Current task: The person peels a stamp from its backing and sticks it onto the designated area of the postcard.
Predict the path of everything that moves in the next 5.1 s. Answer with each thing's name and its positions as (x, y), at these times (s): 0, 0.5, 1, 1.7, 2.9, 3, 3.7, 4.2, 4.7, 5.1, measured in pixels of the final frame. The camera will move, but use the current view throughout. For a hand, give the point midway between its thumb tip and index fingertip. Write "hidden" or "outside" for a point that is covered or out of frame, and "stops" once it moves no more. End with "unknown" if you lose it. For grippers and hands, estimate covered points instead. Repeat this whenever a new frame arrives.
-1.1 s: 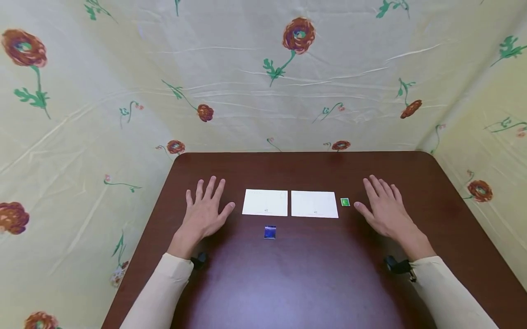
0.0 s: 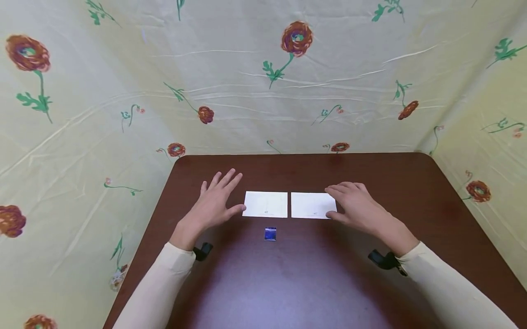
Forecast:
blue stamp: (270, 234) (270, 234) (270, 234) (270, 234) (272, 235) (272, 235) (272, 233) (269, 227) (268, 224) (266, 222)
left hand: (236, 190) (237, 194) (240, 197) (242, 200) stops
right hand: (318, 203) (294, 215) (281, 228) (268, 231) (268, 230) (269, 230) (269, 227) (266, 221) (264, 219) (263, 216)

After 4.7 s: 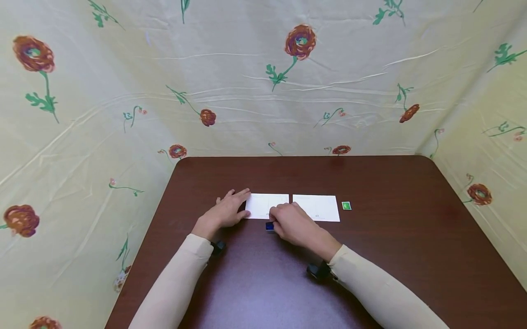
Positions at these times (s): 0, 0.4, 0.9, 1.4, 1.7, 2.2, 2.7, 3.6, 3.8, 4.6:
blue stamp: (270, 227) (268, 224) (268, 220) (268, 217) (268, 218) (267, 216) (266, 214) stops
left hand: (243, 202) (240, 200) (248, 203) (255, 211) (257, 213) (256, 213) (255, 211) (258, 214) stops

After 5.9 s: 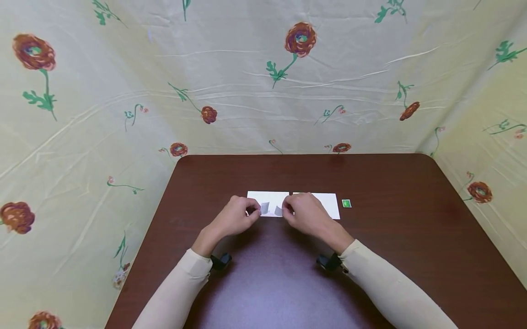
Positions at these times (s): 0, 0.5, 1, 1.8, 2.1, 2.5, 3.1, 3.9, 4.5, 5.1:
blue stamp: (264, 207) (264, 207) (265, 207) (268, 209) (269, 212) (270, 213) (271, 212) (274, 200) (280, 191) (282, 193)
white stamp backing paper: (279, 211) (276, 228) (276, 240) stops
left hand: (251, 213) (252, 212) (253, 212) (255, 214) (258, 217) (259, 217) (259, 212) (262, 197) (267, 187) (270, 191)
right hand: (278, 209) (276, 226) (274, 234) (269, 219) (264, 217) (265, 217) (268, 212) (272, 197) (277, 187) (279, 191)

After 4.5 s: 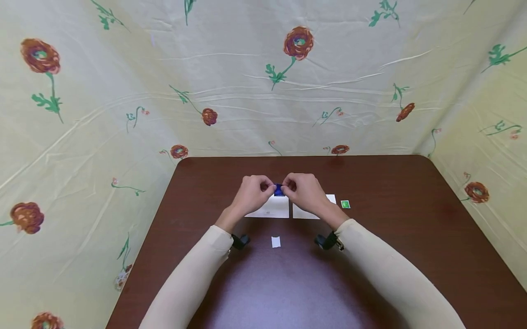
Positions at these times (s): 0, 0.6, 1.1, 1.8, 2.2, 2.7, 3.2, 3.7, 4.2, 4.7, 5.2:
left hand: (267, 188) (270, 192) (271, 195) (271, 196) (271, 197) (270, 196) (272, 196) (272, 197) (272, 198) (271, 198) (269, 195)
right hand: (276, 187) (278, 191) (279, 195) (280, 196) (280, 197) (279, 196) (278, 197) (278, 198) (278, 198) (278, 198) (280, 194)

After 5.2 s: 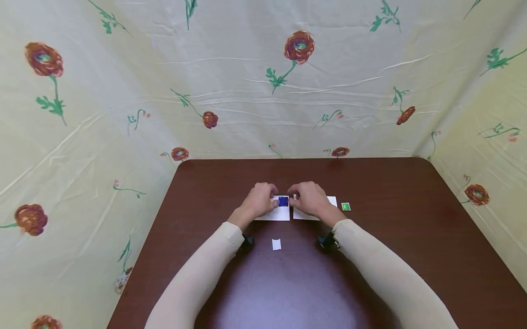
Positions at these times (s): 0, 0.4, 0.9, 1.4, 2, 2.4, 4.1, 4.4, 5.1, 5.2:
green stamp: (346, 207) (346, 207) (346, 207) (346, 207) (346, 207) (345, 206) (335, 204) (326, 206) (313, 216) (313, 217)
left hand: (270, 197) (271, 186) (279, 187) (288, 194) (291, 201) (291, 203) (292, 201) (297, 201) (303, 214) (302, 215)
right hand: (281, 196) (291, 188) (307, 184) (320, 185) (330, 191) (336, 199) (326, 205) (316, 209) (307, 216) (306, 217)

